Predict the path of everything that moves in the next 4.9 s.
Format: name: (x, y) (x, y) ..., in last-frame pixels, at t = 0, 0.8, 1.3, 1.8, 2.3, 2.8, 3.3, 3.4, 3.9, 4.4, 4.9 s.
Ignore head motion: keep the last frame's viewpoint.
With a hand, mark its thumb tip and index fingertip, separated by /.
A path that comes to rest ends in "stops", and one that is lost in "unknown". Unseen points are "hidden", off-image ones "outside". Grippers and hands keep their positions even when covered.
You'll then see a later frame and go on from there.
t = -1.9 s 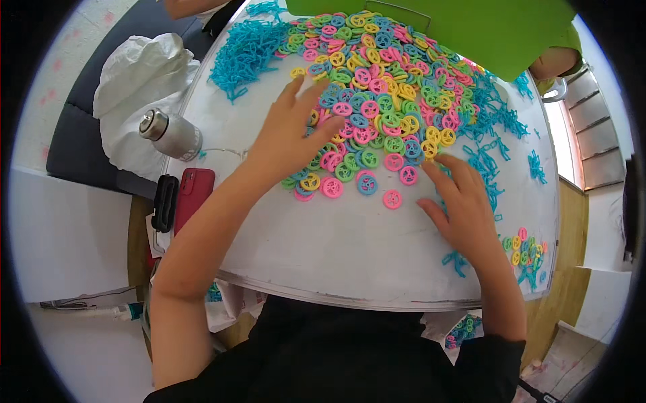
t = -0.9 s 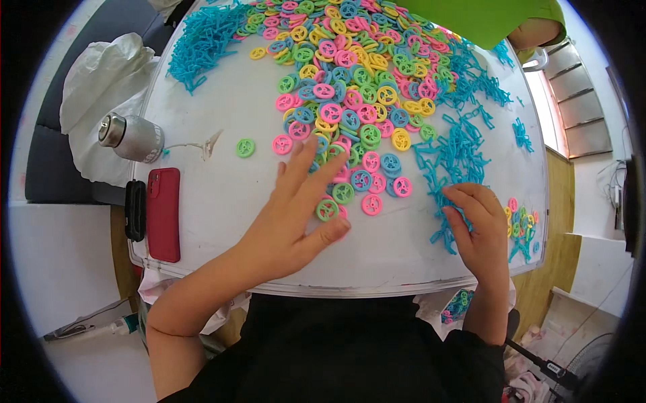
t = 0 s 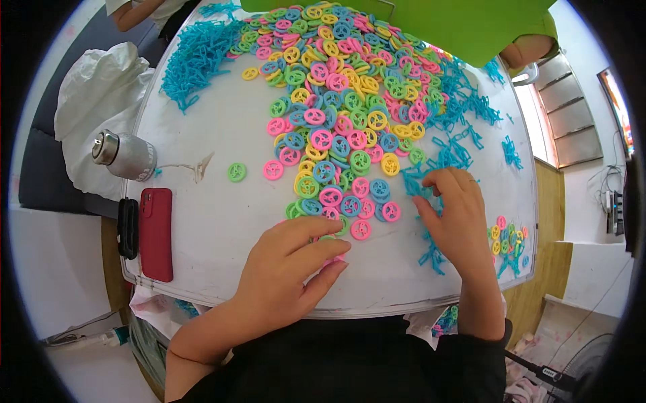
teal plastic bicycle frame: hidden (370, 238) (372, 271) (350, 237) (348, 232) (343, 225) (346, 241) (346, 242) (354, 247) (354, 243) (338, 225)
blue plastic wheel: (380, 190) (380, 190) (380, 190) (379, 190) (368, 230) (369, 222) (366, 234) (367, 236) (369, 240) (369, 240) (358, 229)
left hand: (334, 263)/(343, 244) (364, 264)/(363, 207) (368, 277)/(369, 246) (343, 250)/(344, 229) (344, 244)/(349, 224) (347, 241)/(352, 226) (354, 254)/(345, 217) (352, 255)/(344, 218) (352, 255)/(350, 227) (350, 259)/(349, 225) (332, 240)/(340, 222)
right hand: (422, 202)/(428, 185) (385, 231)/(384, 216) (375, 287)/(376, 270) (388, 195)/(384, 173) (374, 233)/(367, 217) (372, 217)/(372, 216) (368, 250)/(356, 213) (369, 251)/(357, 217) (369, 260)/(363, 224) (369, 248)/(360, 222) (418, 185)/(416, 160)

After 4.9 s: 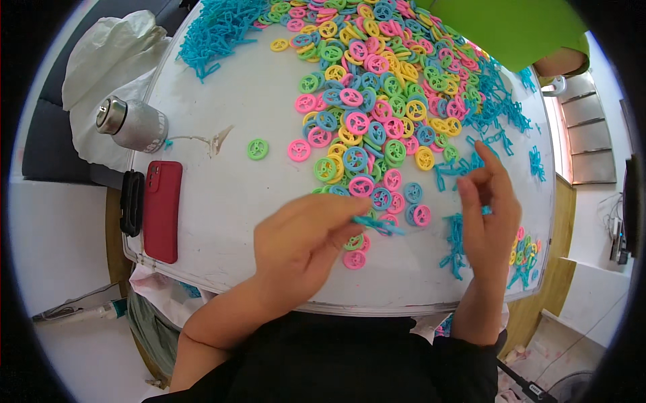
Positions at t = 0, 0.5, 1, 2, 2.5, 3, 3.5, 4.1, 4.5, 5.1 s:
teal plastic bicycle frame: (368, 222) (358, 217) (357, 213) (381, 236) (395, 237) (380, 250) (387, 274) stops
blue plastic wheel: (390, 229) (384, 224) (379, 223) (400, 248) (388, 256) (375, 264) (382, 278) (388, 291) stops
blue plastic wheel: (413, 215) (413, 215) (416, 218) (407, 231) (406, 225) (396, 239) (405, 269) (407, 264) stops
pink plastic wheel: (423, 216) (426, 216) (429, 216) hidden hidden (443, 204) stops
left hand: (359, 237)/(372, 219) (356, 228)/(361, 201) (351, 224)/(356, 199) (376, 243)/(384, 224) (378, 248)/(385, 237) (370, 251)/(371, 238) (379, 277)/(382, 256) (380, 264)/(382, 257) (374, 253)/(379, 232) (356, 240)/(354, 214)
right hand: (453, 187)/(452, 159) (418, 200)/(421, 177) (430, 230)/(432, 202) (408, 232)/(405, 216) (406, 227)/(405, 213) (385, 256)/(388, 218) (408, 269)/(402, 240) (462, 180)/(459, 167) (476, 210)/(476, 200) (404, 231)/(399, 205)

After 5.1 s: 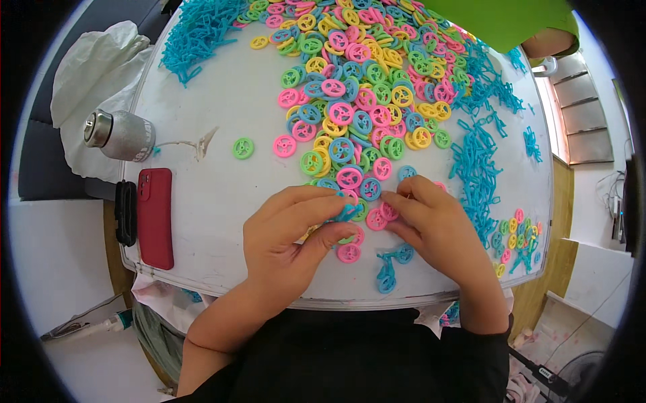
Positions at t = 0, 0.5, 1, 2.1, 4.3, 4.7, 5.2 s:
teal plastic bicycle frame: (346, 213) (373, 223) (367, 217) (377, 227) (384, 242) (383, 254) (381, 269)
pink plastic wheel: (389, 211) (398, 226) (393, 214) (389, 218) hidden hidden (363, 275)
pink plastic wheel: (376, 220) hidden hidden hidden (392, 241) (403, 272) (399, 275)
left hand: (347, 232)/(342, 206) (360, 235)/(366, 210) (366, 237)/(371, 222) (359, 254)/(368, 230) (372, 251)/(371, 238) (387, 285)/(398, 265) (341, 225)/(351, 216)
right hand: (398, 220)/(391, 193) (404, 223)/(396, 211) (397, 208)/(390, 206) (409, 204)/(403, 183) (394, 250)/(378, 221) (492, 206)/(494, 182) (452, 216)/(452, 194)

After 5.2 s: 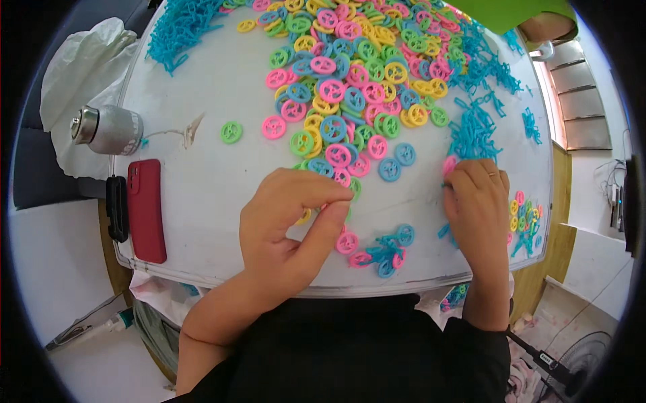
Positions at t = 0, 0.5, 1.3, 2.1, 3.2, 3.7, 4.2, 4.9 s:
teal plastic bicycle frame: hidden hidden hidden (432, 200) (421, 216) (431, 210) (432, 212) (432, 241)
left hand: (334, 209)/(344, 198) (332, 208)/(342, 198) (336, 212)/(348, 202) (402, 245)/(409, 216) (395, 239)/(404, 220) (395, 240)/(400, 218) (394, 238)/(396, 216) (403, 242)/(395, 211)
right hand: (450, 198)/(450, 175) (456, 211)/(462, 198) (485, 194)/(481, 184) (444, 235)/(451, 220) (429, 242)/(422, 208) (437, 220)/(446, 204) (431, 233)/(447, 221) (431, 235)/(437, 225)

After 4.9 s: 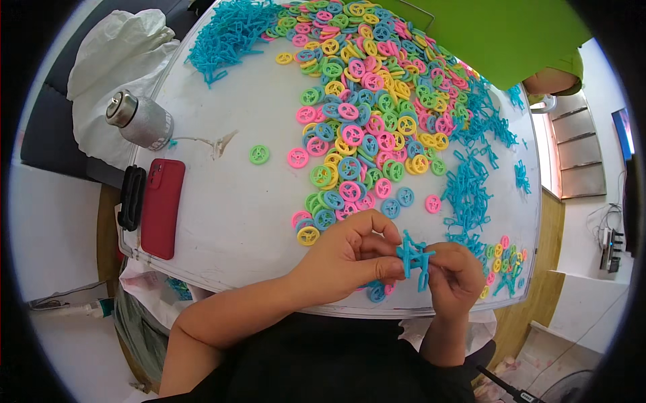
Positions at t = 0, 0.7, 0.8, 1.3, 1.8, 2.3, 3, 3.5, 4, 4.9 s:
teal plastic bicycle frame: (408, 254) (385, 242) (385, 254) (377, 263) (376, 226) (376, 221) (389, 221) (384, 215) (382, 218) (390, 226)
blue plastic wheel: (405, 196) (405, 196) (405, 196) (405, 196) (407, 196) (414, 202) (402, 208) (402, 208) (403, 213) (361, 246)
teal plastic bicycle frame: (423, 268) (389, 267) hidden hidden hidden hidden hidden hidden hidden hidden
left hand: (399, 266)/(395, 241) (373, 255)/(374, 234) (376, 269)/(379, 244) (375, 278)/(381, 255) (372, 218)/(379, 201) (371, 212)/(377, 198) (378, 225)/(385, 216) (377, 222)/(380, 208) (376, 223)/(377, 210) (393, 249)/(400, 198)
right hand: (422, 265)/(428, 257) (414, 259)/(419, 236) (404, 266)/(407, 246) (387, 273)/(391, 258) (420, 208)/(418, 183) (414, 206)/(410, 196) (407, 201)/(405, 200) (403, 220)/(406, 182) (403, 223)/(403, 190) (397, 243)/(399, 226)

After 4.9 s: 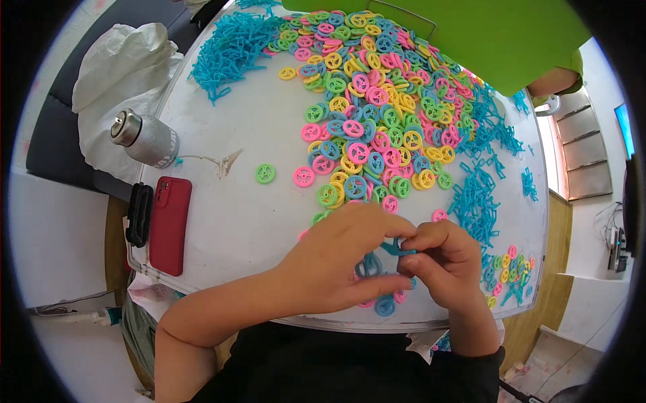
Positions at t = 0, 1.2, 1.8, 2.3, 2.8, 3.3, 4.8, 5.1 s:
teal plastic bicycle frame: (396, 249) (383, 219) (380, 235) (380, 238) (389, 256) (396, 337) stops
blue plastic wheel: (368, 266) (369, 260) (368, 268) (367, 272) (378, 307) (386, 335) stops
blue plastic wheel: hidden (407, 229) (407, 233) (407, 238) (406, 255) (399, 336) stops
teal plastic bicycle frame: hidden hidden hidden hidden hidden hidden (394, 244) (372, 218)
left hand: (400, 269)/(406, 219) (380, 239)/(387, 224) (387, 254)/(388, 217) (378, 259)/(378, 206) (390, 272)/(401, 240) (376, 251)/(391, 233) (383, 255)/(396, 232) (358, 229)/(372, 205)
right hand: (404, 262)/(405, 245) (415, 219)/(407, 221) (410, 244)/(412, 209) (408, 258)/(405, 222) (454, 230)/(453, 197) (460, 241)/(461, 225) (406, 266)/(425, 240) (421, 372)/(419, 348)

